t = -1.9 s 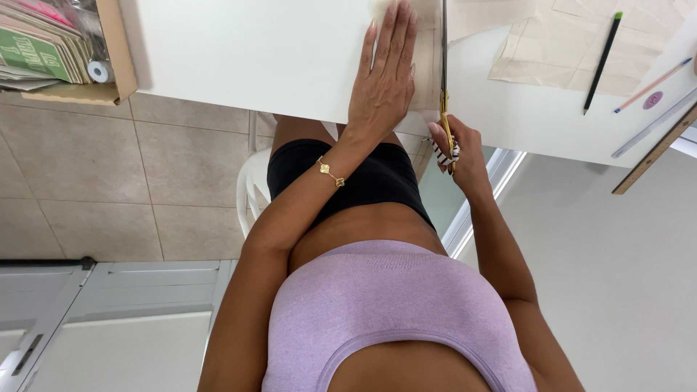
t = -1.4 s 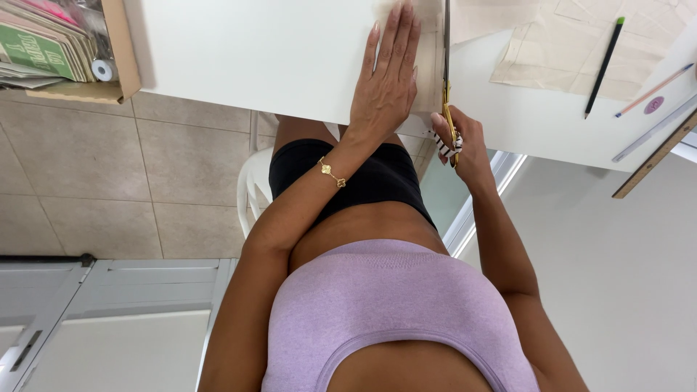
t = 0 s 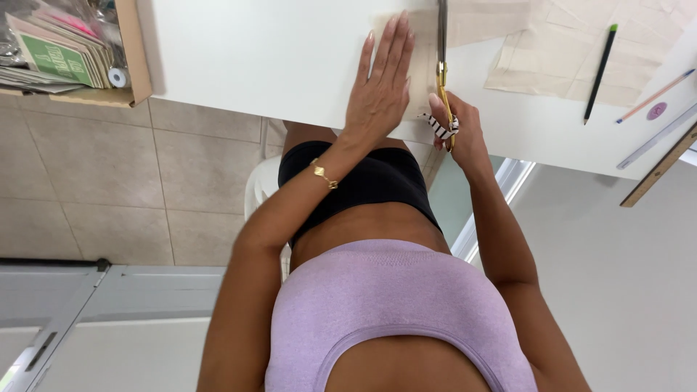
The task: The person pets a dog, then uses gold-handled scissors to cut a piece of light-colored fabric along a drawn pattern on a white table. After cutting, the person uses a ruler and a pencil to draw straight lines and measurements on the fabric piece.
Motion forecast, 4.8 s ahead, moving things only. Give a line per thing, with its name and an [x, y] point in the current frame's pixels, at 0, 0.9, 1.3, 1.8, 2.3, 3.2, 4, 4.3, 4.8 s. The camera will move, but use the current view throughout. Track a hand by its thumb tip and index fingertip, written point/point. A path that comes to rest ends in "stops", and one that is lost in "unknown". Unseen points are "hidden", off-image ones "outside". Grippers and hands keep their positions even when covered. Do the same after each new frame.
gold-handled scissors: [442, 70] [469, 129] [482, 146] [481, 146] [488, 138] [509, 130] [508, 128] [502, 120] [497, 118]
small fabric rectangle with drawn lines: [414, 68] [362, 62] [367, 62] [372, 82] [423, 85] [467, 81] [473, 89] [470, 91] [468, 102]
left hand: [402, 67]/[409, 23] [370, 75]/[388, 42] [373, 50]/[341, 18] [379, 76]/[374, 65] [417, 86]/[417, 78] [461, 72]/[416, 93] [467, 79]/[403, 80] [462, 84]/[424, 107] [469, 91]/[465, 108]
right hand: [431, 94]/[446, 120] [457, 161]/[474, 172] [474, 171]/[480, 186] [474, 176]/[472, 183] [492, 178]/[484, 159] [513, 183]/[528, 169] [512, 182]/[532, 167] [507, 178]/[520, 159] [504, 175]/[517, 156]

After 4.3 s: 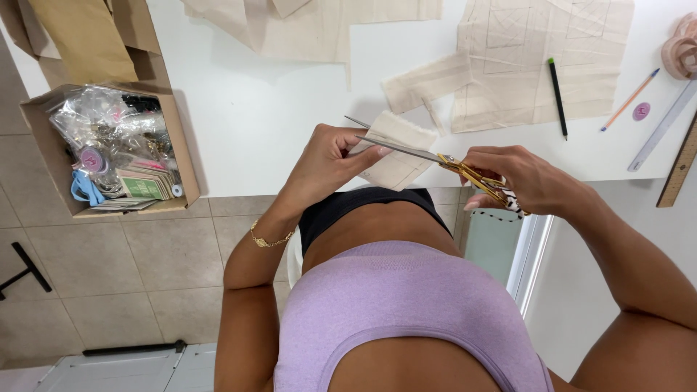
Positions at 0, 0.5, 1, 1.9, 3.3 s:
gold-handled scissors: [446, 161] [442, 161] [438, 163] [467, 124] [415, 100]
small fabric rectangle with drawn lines: [393, 151] [395, 159] [396, 168] [308, 124] [321, 146]
left hand: [386, 148]/[362, 170] [391, 152]/[395, 163] [396, 158]/[371, 181] [286, 124]/[290, 116] [338, 169]/[273, 151]
right hand: [463, 207]/[474, 188] [459, 205]/[472, 187] [455, 205]/[474, 187] [461, 165]/[457, 163] [371, 158]/[403, 152]

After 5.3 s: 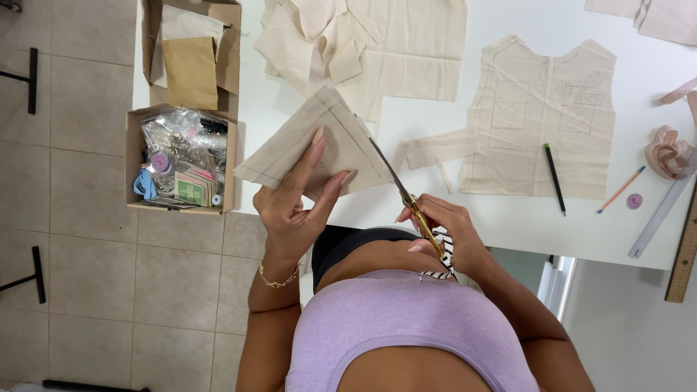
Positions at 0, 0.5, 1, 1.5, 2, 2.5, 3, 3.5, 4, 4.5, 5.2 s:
small fabric rectangle with drawn lines: hidden hidden hidden hidden [331, 156] [330, 154] [340, 162] [341, 163] [342, 163] [347, 170] [352, 175]

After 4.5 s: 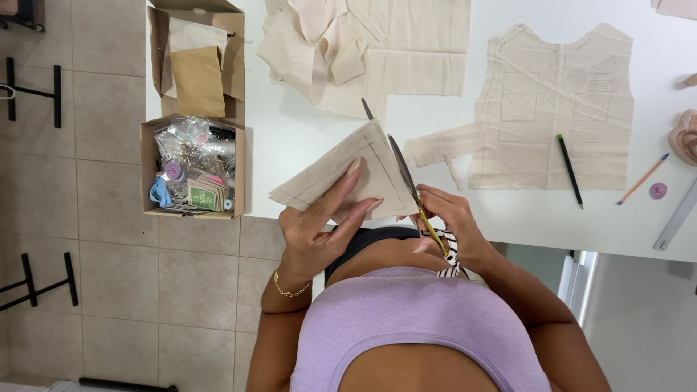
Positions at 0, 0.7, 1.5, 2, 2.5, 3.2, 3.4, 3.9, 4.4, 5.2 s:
gold-handled scissors: [417, 203] [417, 200] [418, 201] [418, 204] [509, 164] [546, 184] [542, 176] stops
small fabric rectangle with drawn lines: [351, 175] [356, 180] [361, 185] [360, 186] [325, 175] [336, 179] stops
fabric scrap strip: [450, 143] [450, 143] [450, 143] [450, 143] [450, 143] [450, 143] [450, 143] [460, 137] [455, 138] [546, 2]
left hand: [373, 198]/[356, 169] [376, 202]/[361, 173] [382, 208]/[371, 179] [380, 210]/[369, 180] [336, 188]/[323, 157] [388, 172]/[388, 171] [411, 164]/[408, 151] [428, 150]/[430, 144] [435, 150]/[440, 142] outside
right hand: [414, 248]/[421, 228] [413, 243]/[420, 226] [413, 246]/[414, 220] [413, 248]/[406, 212] [478, 191]/[500, 175] [523, 212]/[554, 194] [525, 211]/[555, 188] [521, 212]/[545, 189] [450, 175]/[454, 173] [514, 180]/[537, 167]

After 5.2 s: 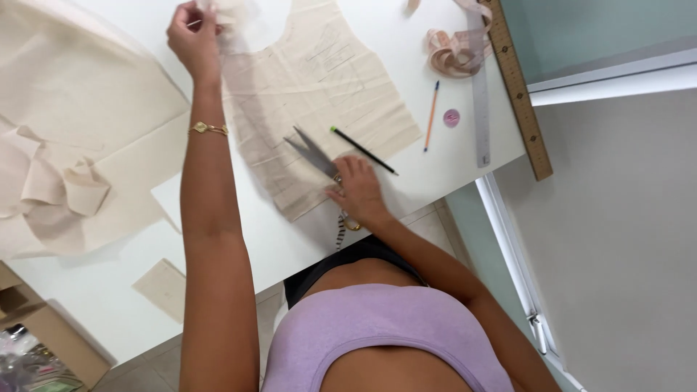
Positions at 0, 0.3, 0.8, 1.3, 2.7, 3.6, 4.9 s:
gold-handled scissors: [339, 179] [340, 177] [352, 75] [321, 50] [348, 68] stops
small fabric rectangle with drawn lines: [162, 289] [162, 289] [162, 289] [162, 289] [150, 298] [232, 228] [228, 234]
left hand: [219, 10]/[212, 13] [179, 35]/[141, 29] [320, 165]/[304, 142] [176, 290]/[148, 304] [121, 298]/[127, 289] [223, 244]/[224, 229] [223, 240]/[205, 239]
right hand: [324, 189]/[337, 165] [337, 183]/[334, 162] [354, 86]/[338, 75] [309, 61]/[294, 45] [147, 277]/[147, 278] [286, 186]/[286, 178] [252, 226]/[244, 204]

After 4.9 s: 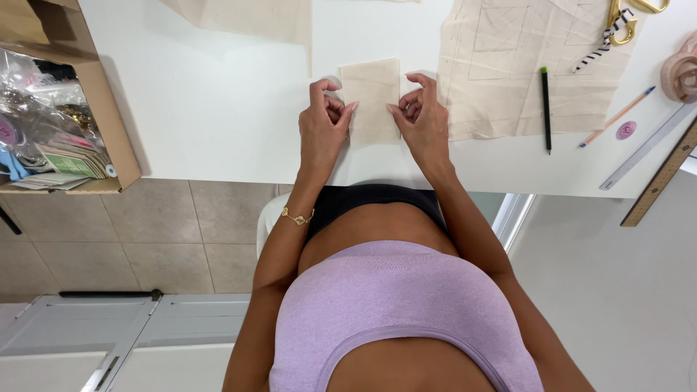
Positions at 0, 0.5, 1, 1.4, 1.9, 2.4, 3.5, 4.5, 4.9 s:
black pencil with green end: [547, 110] [547, 110] [547, 110] [539, 101] outside [692, 134] [473, 128] [402, 109] [413, 117]
clear plastic ruler: [647, 147] [647, 147] [647, 147] [647, 147] [647, 147] outside [443, 116] [389, 112] [379, 107]
small fabric rectangle with drawn lines: [369, 102] [366, 93] [313, 111] [323, 120] [323, 120] [305, 115] [259, 109] stops
small plain fabric rectangle: hidden [426, 98] [387, 115] [391, 116] [399, 127] [394, 120] [346, 113] [344, 116] [348, 112]
left hand: [352, 105]/[335, 91] [373, 118]/[370, 97] [329, 144]/[327, 112] [398, 145]/[422, 133] [427, 158]/[432, 131] [345, 144]/[336, 118] [376, 154]/[369, 121] [359, 171]/[361, 141] [348, 138]/[358, 115]
right hand: [392, 108]/[409, 79] [434, 111]/[457, 84] [441, 113]/[463, 86] [539, 131]/[557, 122] outside [682, 134]/[694, 137] [444, 134]/[466, 119] [375, 117]/[382, 100] [381, 122]/[388, 107]

